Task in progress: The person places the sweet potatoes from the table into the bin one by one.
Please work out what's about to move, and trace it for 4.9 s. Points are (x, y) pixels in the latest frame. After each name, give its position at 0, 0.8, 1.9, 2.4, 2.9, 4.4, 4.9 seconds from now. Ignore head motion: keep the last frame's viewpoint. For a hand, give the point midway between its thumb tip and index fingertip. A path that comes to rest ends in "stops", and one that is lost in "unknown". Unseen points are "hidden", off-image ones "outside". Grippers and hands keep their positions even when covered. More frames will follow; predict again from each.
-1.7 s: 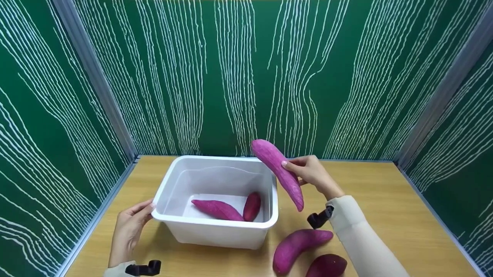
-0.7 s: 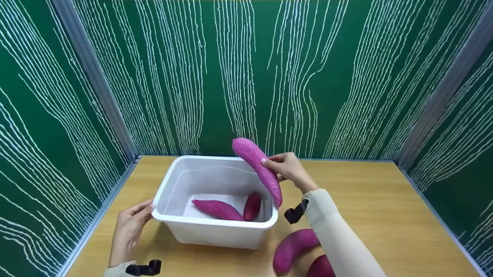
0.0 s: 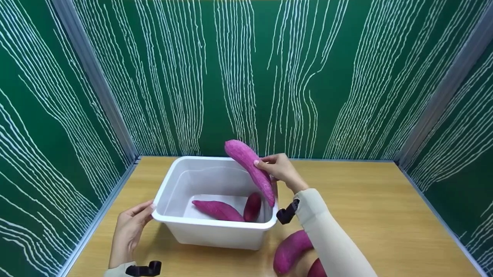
long light purple sweet potato: (253, 168) (252, 169) (237, 204) stops
right hand: (266, 162) (265, 162) (267, 166) (271, 166) (278, 166) (299, 192) (303, 204)

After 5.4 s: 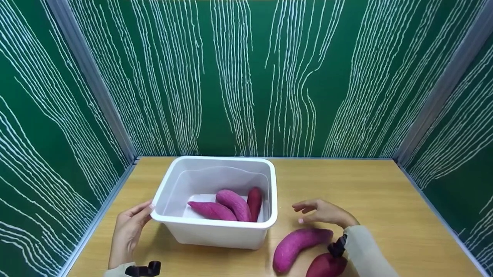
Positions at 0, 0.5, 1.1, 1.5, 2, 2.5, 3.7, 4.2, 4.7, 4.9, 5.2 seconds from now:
large curved magenta sweet potato: (297, 242) (297, 242) (297, 242) (296, 241) (297, 240) (296, 240) (296, 241) (297, 239) (298, 234) (299, 232) (300, 229)
right hand: (305, 212) (311, 223) (315, 227) (318, 231) (317, 233) (317, 233) (318, 233) (319, 232) (321, 228) (321, 226) (323, 223)

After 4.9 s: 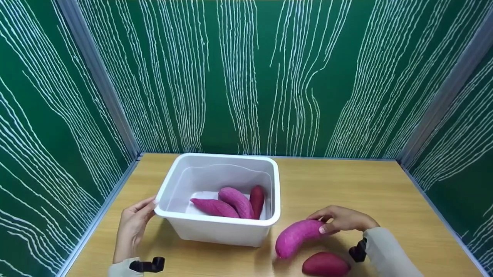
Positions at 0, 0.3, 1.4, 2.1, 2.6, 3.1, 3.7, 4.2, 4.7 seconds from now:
large curved magenta sweet potato: (301, 231) (302, 228) (304, 213) (303, 203) (300, 194) (296, 186) (289, 178) (283, 172) (275, 170)
right hand: (323, 225) (325, 223) (328, 208) (327, 199) (324, 192) (320, 186) (313, 181) (305, 176) (295, 174)

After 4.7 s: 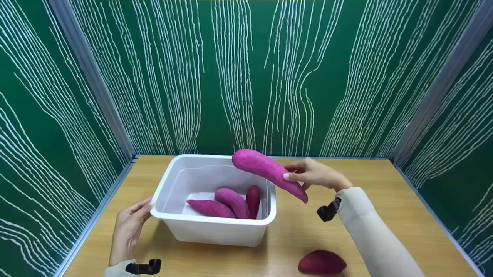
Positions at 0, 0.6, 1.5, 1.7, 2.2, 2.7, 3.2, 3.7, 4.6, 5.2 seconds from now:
large curved magenta sweet potato: (270, 169) (260, 167) (249, 170) (249, 170) (249, 171) (247, 170) (243, 170) (240, 170) (232, 200) (232, 200)
right hand: (291, 174) (278, 172) (268, 176) (268, 176) (268, 176) (266, 175) (262, 175) (259, 177) (263, 174) (267, 174)

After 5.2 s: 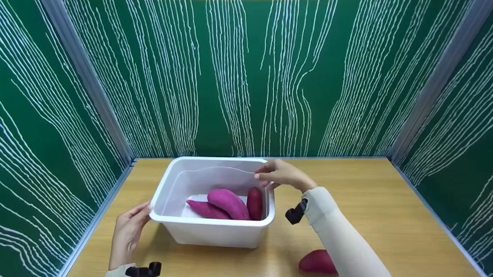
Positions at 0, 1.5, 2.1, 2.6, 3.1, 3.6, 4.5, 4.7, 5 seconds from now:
right hand: (265, 175) (291, 181) (300, 189) (308, 203) (315, 218) (318, 229) (323, 247) (324, 250) (327, 258)

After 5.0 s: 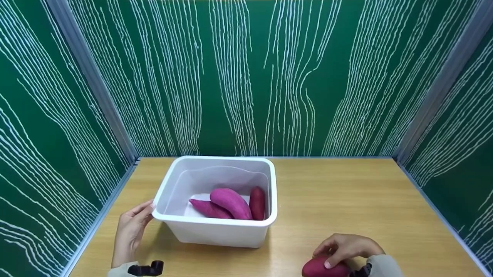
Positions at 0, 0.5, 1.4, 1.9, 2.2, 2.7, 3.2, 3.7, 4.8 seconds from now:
short dark red sweet potato: (326, 267) (326, 268) (326, 267) (326, 268) (326, 267) (322, 265) (318, 248) (314, 234) (306, 211)
right hand: (330, 258) (332, 262) (332, 262) (332, 262) (332, 262) (329, 257) (324, 238) (323, 224) (317, 201)

